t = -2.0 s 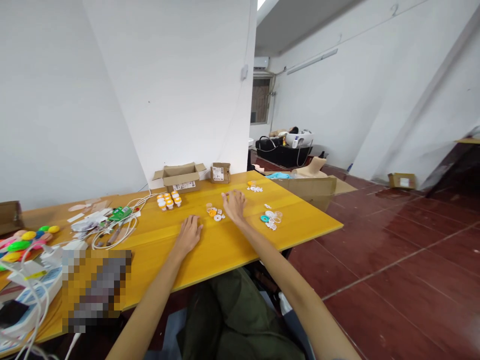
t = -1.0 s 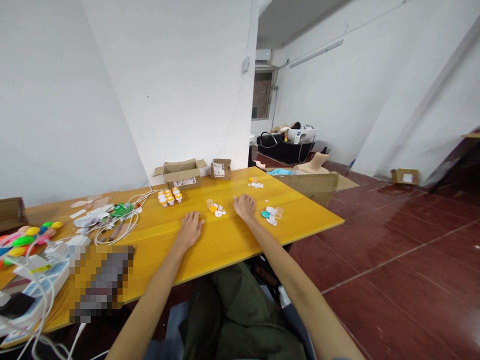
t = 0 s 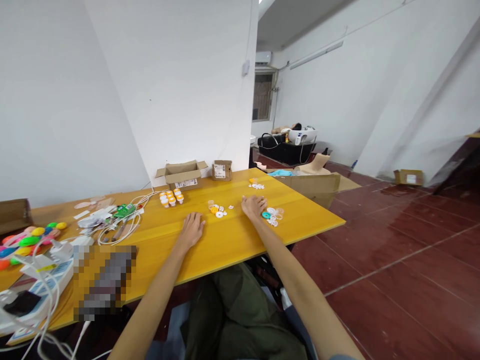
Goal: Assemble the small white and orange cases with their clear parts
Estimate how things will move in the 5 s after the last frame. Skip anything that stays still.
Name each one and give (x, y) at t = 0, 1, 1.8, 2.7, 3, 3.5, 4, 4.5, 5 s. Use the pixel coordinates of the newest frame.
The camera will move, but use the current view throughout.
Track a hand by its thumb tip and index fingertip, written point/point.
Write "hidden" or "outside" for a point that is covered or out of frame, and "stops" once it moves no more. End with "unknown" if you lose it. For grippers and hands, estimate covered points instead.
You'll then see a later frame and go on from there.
white round case lid: (219, 215) hidden (209, 225) stops
orange round case cap: (214, 210) (214, 210) (201, 218) (208, 218) hidden hidden hidden hidden hidden
small white lens basket: (221, 209) hidden hidden (212, 216) stops
left hand: (202, 222)/(203, 219) (202, 222)/(204, 217) (199, 220)/(201, 210) (203, 224)/(210, 220) (202, 224)/(207, 218) (201, 225)/(206, 217) (199, 223)/(202, 217) (197, 224)/(201, 218) (207, 228)/(212, 224)
right hand: (243, 195)/(249, 195) (210, 217)/(209, 210) (205, 221)/(199, 216) (217, 217)/(207, 215) (217, 217)/(207, 217) (218, 219)/(204, 218) (215, 212)/(204, 210) (204, 209)/(198, 208) (211, 208)/(207, 204)

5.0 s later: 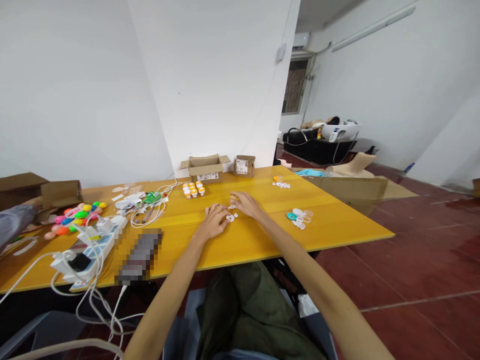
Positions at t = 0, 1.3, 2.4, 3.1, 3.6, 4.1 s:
small white plastic insert: (235, 215) (235, 215) (235, 215) (238, 209) (240, 206) (239, 206)
left hand: (226, 220)/(231, 218) (231, 221)/(232, 210) (216, 217)/(220, 210) (227, 220)/(227, 218) (231, 215)/(232, 209) (233, 222)/(234, 218)
right hand: (231, 201)/(227, 197) (242, 207)/(232, 206) (233, 216)/(232, 218) (233, 211)/(230, 213) (242, 206)/(238, 206) (242, 206)/(239, 207)

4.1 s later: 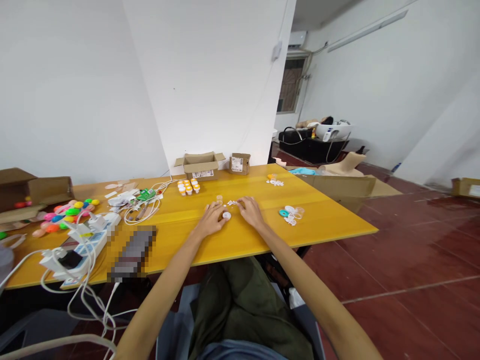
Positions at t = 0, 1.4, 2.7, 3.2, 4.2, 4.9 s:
left hand: (227, 219)/(229, 215) (224, 220)/(227, 217) (224, 219)/(226, 218) (224, 218)/(223, 216) (208, 211)/(210, 206) (212, 211)/(215, 207)
right hand: (237, 204)/(233, 205) (238, 207)/(229, 206) (233, 208)/(225, 206) (234, 208)/(226, 206) (227, 211)/(223, 210) (229, 211)/(224, 212)

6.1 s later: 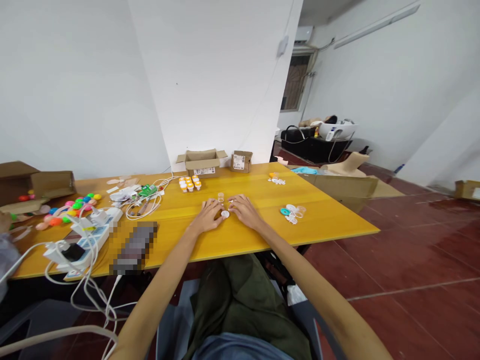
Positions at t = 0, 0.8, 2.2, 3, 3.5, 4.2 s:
left hand: (225, 217)/(226, 214) (226, 216)/(226, 214) (216, 211)/(223, 203) (218, 208)/(222, 209) stops
right hand: (230, 208)/(227, 212) (227, 212)/(224, 216) (235, 202)/(230, 203) (230, 208)/(227, 209) (224, 215)/(222, 212) (223, 217)/(221, 214)

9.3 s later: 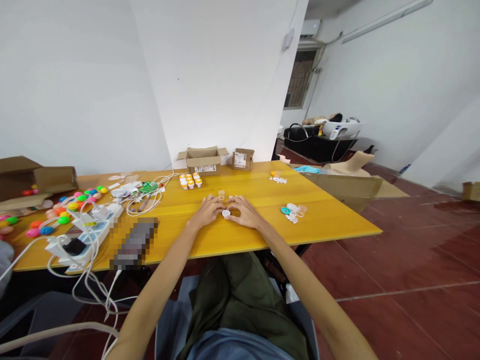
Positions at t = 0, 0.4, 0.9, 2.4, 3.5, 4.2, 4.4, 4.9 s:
right hand: (223, 218)/(224, 214) (223, 218)/(223, 214) (223, 218)/(223, 214) (224, 217)/(224, 214) (229, 209)/(225, 204) (233, 205)/(228, 207) (229, 209)/(226, 212) (225, 214)/(225, 215)

